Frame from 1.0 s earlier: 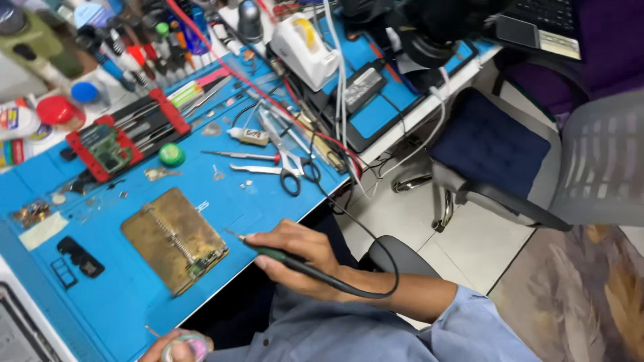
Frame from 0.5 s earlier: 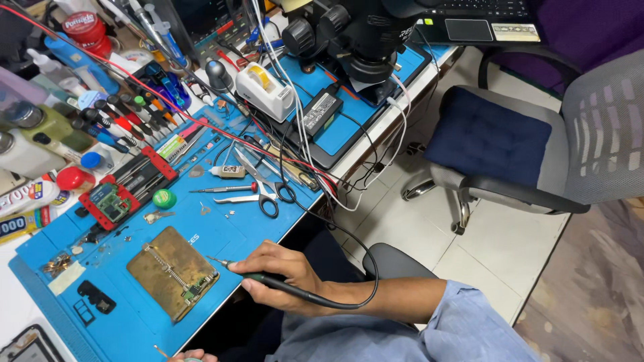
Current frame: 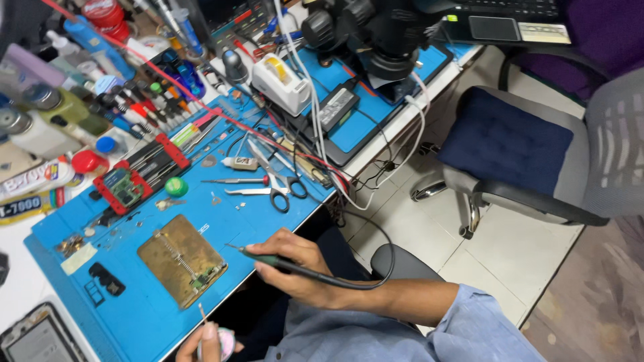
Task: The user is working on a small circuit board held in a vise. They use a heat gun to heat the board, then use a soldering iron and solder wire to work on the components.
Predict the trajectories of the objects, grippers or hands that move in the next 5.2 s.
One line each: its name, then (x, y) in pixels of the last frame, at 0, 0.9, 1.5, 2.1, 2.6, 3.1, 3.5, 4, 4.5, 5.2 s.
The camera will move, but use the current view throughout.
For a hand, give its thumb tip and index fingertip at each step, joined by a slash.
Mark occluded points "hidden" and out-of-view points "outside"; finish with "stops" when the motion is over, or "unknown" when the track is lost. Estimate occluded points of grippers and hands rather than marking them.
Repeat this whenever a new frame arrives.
green-handled soldering iron: (279, 263) (244, 280) (244, 286) (236, 288) (233, 298) (235, 298) (237, 297) (233, 297) (234, 298) (252, 283)
small pink spool of solder wick: (221, 344) (216, 308) (211, 302) stops
left hand: (209, 326)/(207, 327) (204, 295)/(209, 297) (205, 287)/(206, 291) (205, 288)/(205, 295) (205, 289)/(205, 294) (205, 289)/(206, 293) (204, 290)/(205, 294) (204, 289)/(205, 294) (203, 289)/(206, 293) (209, 290)/(210, 290)
right hand: (258, 264)/(249, 247) (235, 286)/(238, 270) (232, 290)/(240, 276) (222, 290)/(231, 278) (222, 299)/(221, 292) (223, 298)/(226, 288) (227, 297)/(230, 288) (221, 298)/(224, 286) (222, 299)/(224, 287) (245, 286)/(251, 271)

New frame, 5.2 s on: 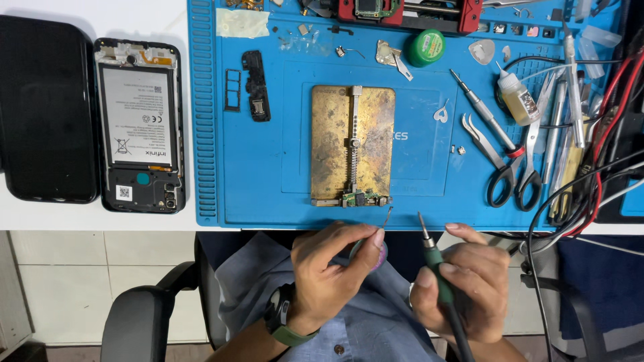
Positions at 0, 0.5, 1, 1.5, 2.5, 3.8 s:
green-handled soldering iron: (442, 286) (409, 277) (402, 279) (391, 281) (393, 281) (518, 316)
small pink spool of solder wick: (371, 253) (367, 252) (366, 252) (361, 250) (361, 250) (311, 270)
left hand: (379, 234)/(377, 233) (372, 226)/(367, 231) (372, 225)/(367, 231) (370, 227)/(368, 230) (369, 229)/(367, 231) (291, 262)/(290, 251)
right hand: (428, 276)/(449, 270) (386, 254)/(400, 251) (379, 257)/(392, 252) (374, 256)/(384, 252) (377, 254)/(385, 251) (513, 297)/(547, 311)

